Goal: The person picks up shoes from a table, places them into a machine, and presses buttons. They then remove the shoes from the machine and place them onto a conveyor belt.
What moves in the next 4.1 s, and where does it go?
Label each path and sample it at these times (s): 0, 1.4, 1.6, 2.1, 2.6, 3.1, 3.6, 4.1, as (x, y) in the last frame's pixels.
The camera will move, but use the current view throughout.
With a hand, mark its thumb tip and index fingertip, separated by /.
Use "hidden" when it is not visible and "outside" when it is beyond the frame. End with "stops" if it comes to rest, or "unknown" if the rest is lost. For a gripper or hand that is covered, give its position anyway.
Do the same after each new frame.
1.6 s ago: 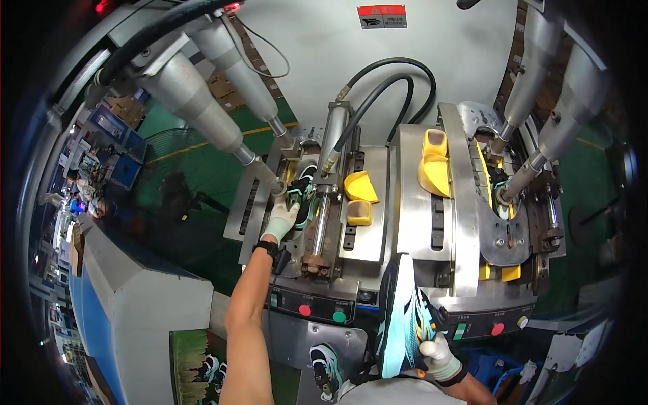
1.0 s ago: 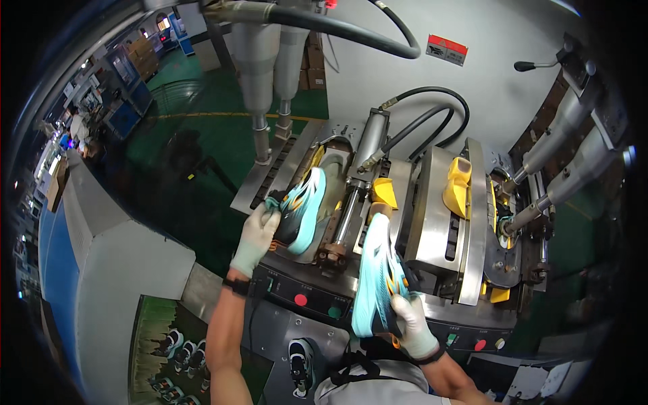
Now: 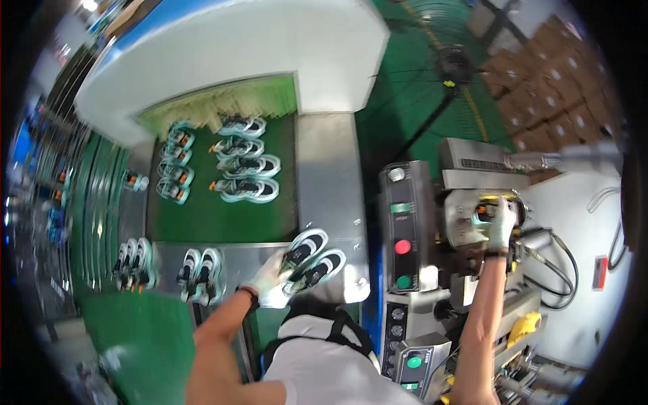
black and turquoise sneaker: (303, 250) (349, 378) outside outside outside stops
black and turquoise sneaker: (318, 270) (327, 384) outside outside outside stops
black and turquoise sneaker: (173, 191) (173, 191) (173, 191) (173, 191) (173, 191) (173, 191) (175, 204) (293, 274)
left hand: (292, 273)/(290, 253) (317, 354)/(337, 345) outside outside (323, 330)/(330, 322) (169, 205)/(153, 198) (171, 199)/(172, 197) (308, 242)/(308, 252)
right hand: (496, 200)/(493, 200) (321, 383)/(324, 381) outside outside outside (325, 352)/(339, 352) (288, 286)/(305, 277) (272, 282)/(311, 271)

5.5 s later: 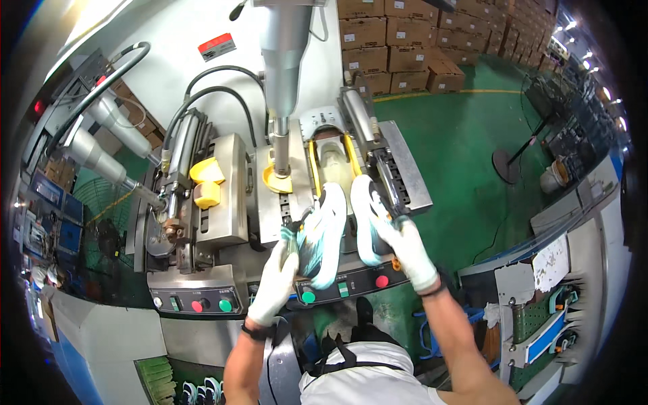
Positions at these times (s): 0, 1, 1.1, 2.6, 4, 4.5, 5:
black and turquoise sneaker: hidden hidden hidden (166, 209) (184, 211) (183, 212) (204, 344)
black and turquoise sneaker: (319, 236) (273, 350) stops
black and turquoise sneaker: (371, 219) (353, 144) stops
black and turquoise sneaker: (226, 400) (226, 400) (226, 400) (303, 274) (285, 298) (272, 287) (171, 229)
left hand: (295, 257)/(288, 241) (274, 368)/(260, 361) (268, 372)/(254, 366) (223, 317)/(212, 304) (198, 217)/(186, 212) (179, 210)/(166, 208) (219, 352)/(205, 351)
right hand: (379, 227)/(377, 217) (326, 296)/(312, 269) (329, 295)/(314, 268) (315, 299)/(293, 276) (294, 320)/(288, 290) (280, 307)/(280, 282) (180, 214)/(181, 212)

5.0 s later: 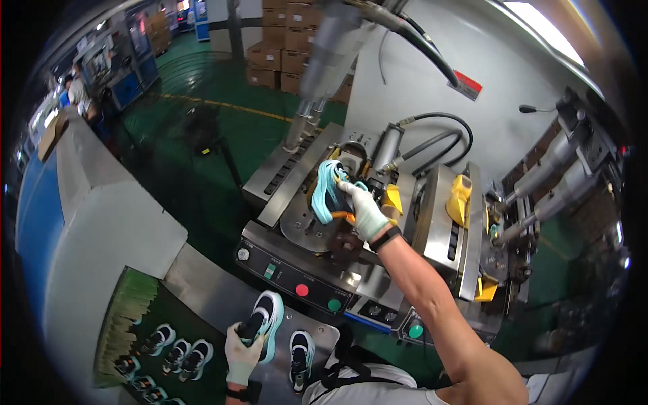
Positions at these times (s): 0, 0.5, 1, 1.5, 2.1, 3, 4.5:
black and turquoise sneaker: (263, 324) (263, 365) (262, 352) (270, 351) (382, 395) outside outside
black and turquoise sneaker: (301, 359) (301, 359) (301, 359) (298, 358) outside outside hidden
black and turquoise sneaker: (334, 192) (334, 188) (302, 216) (302, 216) hidden hidden hidden
black and turquoise sneaker: outside outside outside outside hidden hidden (162, 384)
left hand: (262, 336)/(244, 324) (279, 377)/(256, 367) (277, 366)/(257, 358) (288, 369)/(266, 353) outside/(362, 390) outside (198, 385)/(194, 380)
right hand: (345, 184)/(342, 182) (340, 187)/(342, 183) (327, 307)/(326, 279) (307, 351)/(315, 342) outside outside (219, 399)/(212, 377)

